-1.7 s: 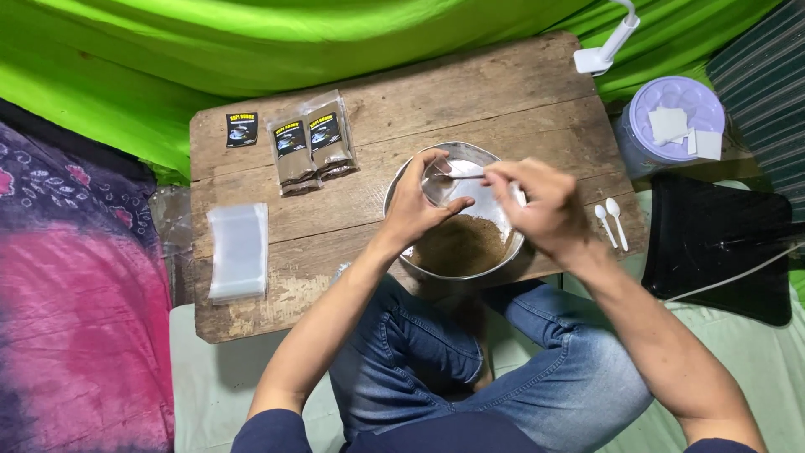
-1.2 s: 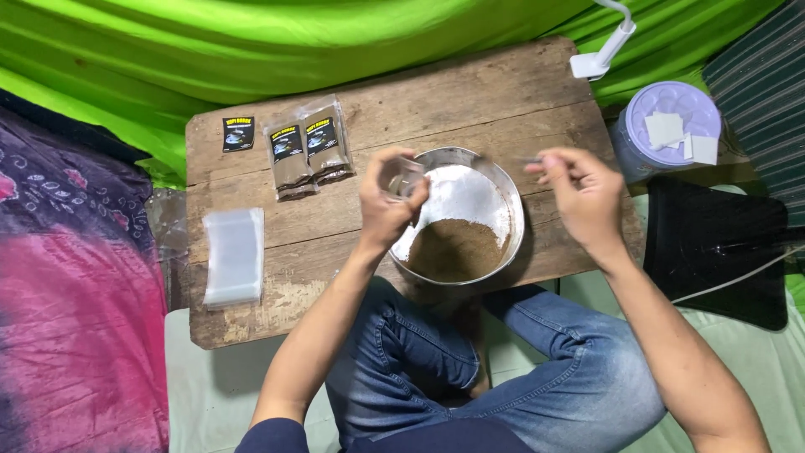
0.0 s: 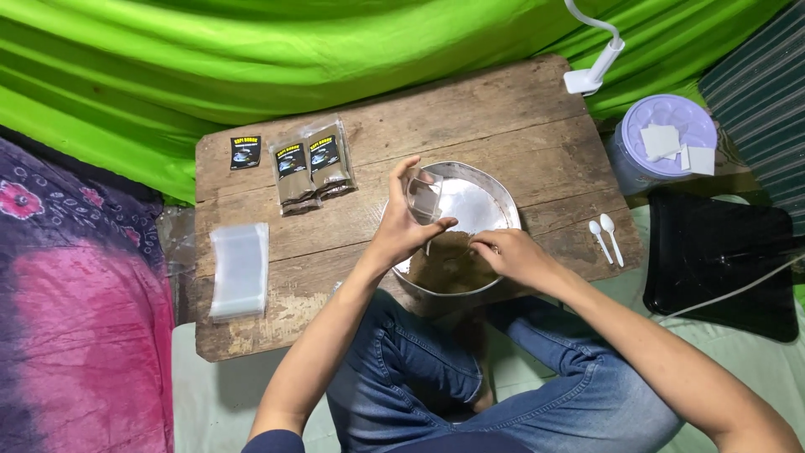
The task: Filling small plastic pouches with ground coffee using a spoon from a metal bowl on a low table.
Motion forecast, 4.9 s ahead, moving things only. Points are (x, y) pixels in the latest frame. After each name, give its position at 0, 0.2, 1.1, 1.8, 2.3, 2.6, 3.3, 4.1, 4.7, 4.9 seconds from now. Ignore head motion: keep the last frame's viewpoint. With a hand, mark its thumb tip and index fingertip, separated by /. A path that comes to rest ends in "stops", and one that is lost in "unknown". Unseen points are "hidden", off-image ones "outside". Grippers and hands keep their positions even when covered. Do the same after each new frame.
clear plastic pouch: (423, 195) (427, 196) (410, 189) (424, 200) (420, 192) (419, 192) (416, 189) (412, 189) (441, 207) (436, 205)
long-handled spoon: (472, 250) (463, 259) (459, 255) (482, 251) (480, 251) (497, 230) (527, 181) (511, 200) (468, 200) (501, 175)
left hand: (457, 223)/(418, 158) (459, 219)/(436, 164) (444, 205)/(413, 163) (461, 221)/(433, 172) (459, 214)/(428, 169) (456, 211)/(426, 167) (456, 206)/(424, 164) (451, 202)/(418, 162) (469, 230)/(445, 183) (462, 222)/(444, 186)
right hand: (475, 251)/(469, 249) (470, 258)/(466, 258) (476, 258)/(464, 250) (486, 248)/(481, 245) (481, 253)/(480, 257) (502, 220)/(496, 225) (559, 164)/(551, 167) (536, 179)/(529, 184) (478, 200)/(472, 198) (545, 169)/(530, 168)

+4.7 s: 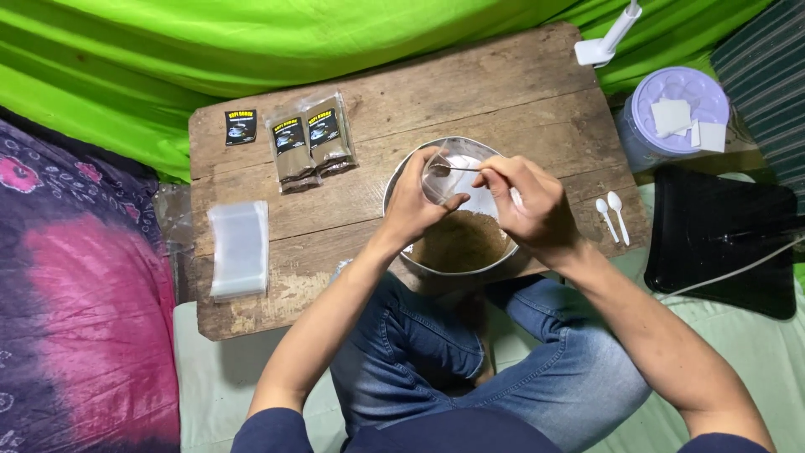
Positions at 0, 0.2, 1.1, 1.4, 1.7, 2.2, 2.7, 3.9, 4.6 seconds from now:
clear plastic pouch: (441, 179) (436, 176) (425, 172) (427, 167) (428, 168) (422, 169) (431, 177) stops
long-handled spoon: (470, 170) (506, 143) (464, 230) (468, 230) (479, 237) (483, 239) (490, 234) (475, 232) (492, 223)
left hand: (470, 202)/(446, 152) (463, 194)/(445, 156) (451, 190)/(437, 148) (453, 189)/(436, 147) (453, 188)/(437, 148) (449, 189)/(436, 149) (455, 197)/(445, 153) (458, 190)/(443, 151) (456, 190)/(440, 151)
right hand: (481, 169)/(475, 167) (554, 136)/(538, 136) (471, 231)/(466, 227) (479, 216)/(471, 214) (489, 227)/(481, 230) (492, 238)/(482, 232) (499, 227)/(488, 228) (485, 234)/(478, 235) (501, 217)/(490, 214)

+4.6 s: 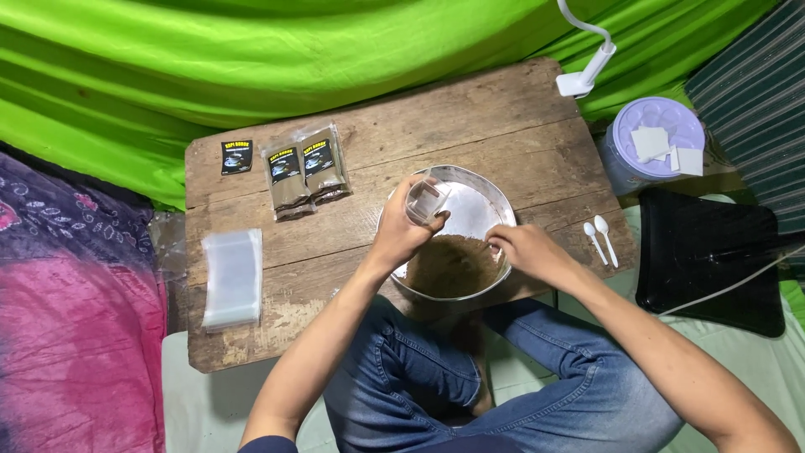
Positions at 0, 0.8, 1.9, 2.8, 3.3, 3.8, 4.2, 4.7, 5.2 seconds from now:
long-handled spoon: (488, 249) (459, 265) (468, 268) (481, 252) (477, 248) (470, 243) (465, 235) (458, 244) (458, 247)
right hand: (496, 243)/(486, 240) (483, 268)/(462, 261) (488, 272)/(465, 263) (492, 255)/(480, 249) (492, 246)/(482, 241) (492, 244)/(476, 238) (479, 239)/(466, 229) (479, 258)/(469, 249) (481, 256)/(467, 250)

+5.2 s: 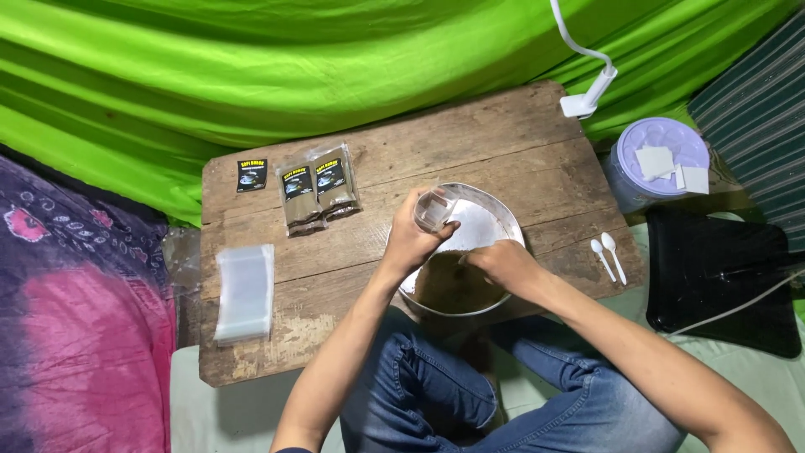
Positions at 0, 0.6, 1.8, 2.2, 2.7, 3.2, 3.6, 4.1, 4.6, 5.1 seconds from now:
clear plastic pouch: (434, 210) (436, 212) (429, 212) (432, 222) (439, 226) (485, 216) (452, 200) (456, 206) (463, 214) (455, 221)
long-handled spoon: (463, 259) (467, 255) (470, 255) (468, 250) (467, 250) (472, 248) (477, 246) (482, 245) (473, 248) hidden
left hand: (464, 227)/(444, 193) (463, 230)/(448, 195) (462, 230)/(442, 194) (458, 243)/(444, 204) (465, 247)/(452, 205) (512, 240)/(498, 194) (484, 218)/(463, 181) (487, 226)/(469, 187) (491, 235)/(476, 196) (485, 235)/(466, 201)
right hand: (486, 269)/(472, 262) (488, 265)/(475, 255) (483, 262)/(473, 257) (489, 254)/(472, 250) (485, 252)/(474, 251) (475, 248)/(476, 247) (478, 258)/(472, 256) (479, 252)/(478, 232) (495, 259)/(498, 259) (472, 265)/(474, 264)

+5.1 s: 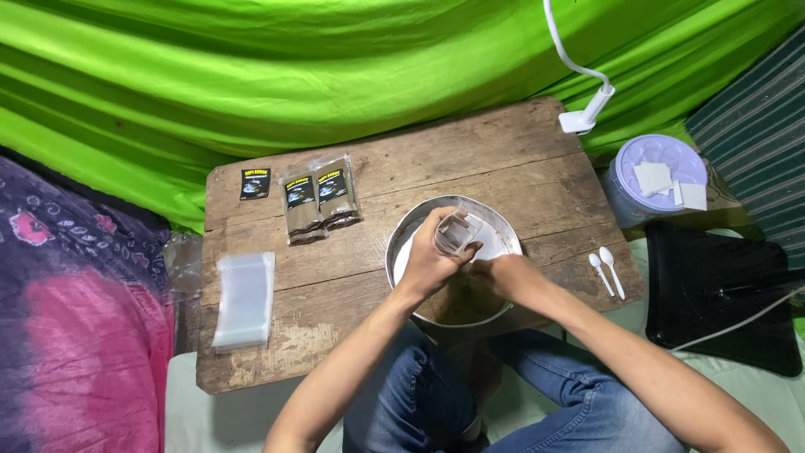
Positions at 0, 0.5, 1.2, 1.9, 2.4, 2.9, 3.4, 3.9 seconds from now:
clear plastic pouch: (455, 234) (456, 230) (449, 229) (448, 229) (452, 230) (452, 234) (438, 225) (438, 228)
left hand: (486, 248)/(467, 215) (484, 246)/(466, 212) (479, 248)/(460, 213) (475, 248)/(461, 213) (474, 252)/(461, 216) (479, 257)/(464, 220) (471, 241)/(450, 210) (468, 243)/(450, 211)
right hand: (473, 279)/(475, 277) (490, 280)/(484, 275) (490, 263)/(481, 258) (498, 275)/(483, 264) (500, 263)/(487, 255) (497, 265)/(485, 260) (490, 286)/(486, 284) (496, 291)/(485, 285)

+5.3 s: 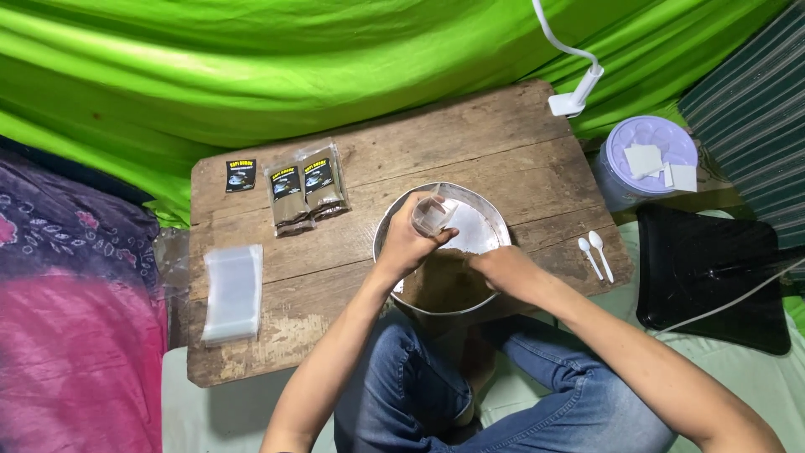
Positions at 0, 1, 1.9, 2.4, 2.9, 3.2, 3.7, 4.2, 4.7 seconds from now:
right hand: (488, 276)/(475, 268) (494, 257)/(477, 247) (496, 262)/(479, 251) (482, 266)/(475, 263) (473, 270)/(468, 266) (471, 268)/(466, 264) (477, 269)/(470, 262) (476, 270)/(466, 265) (480, 265)/(465, 254)

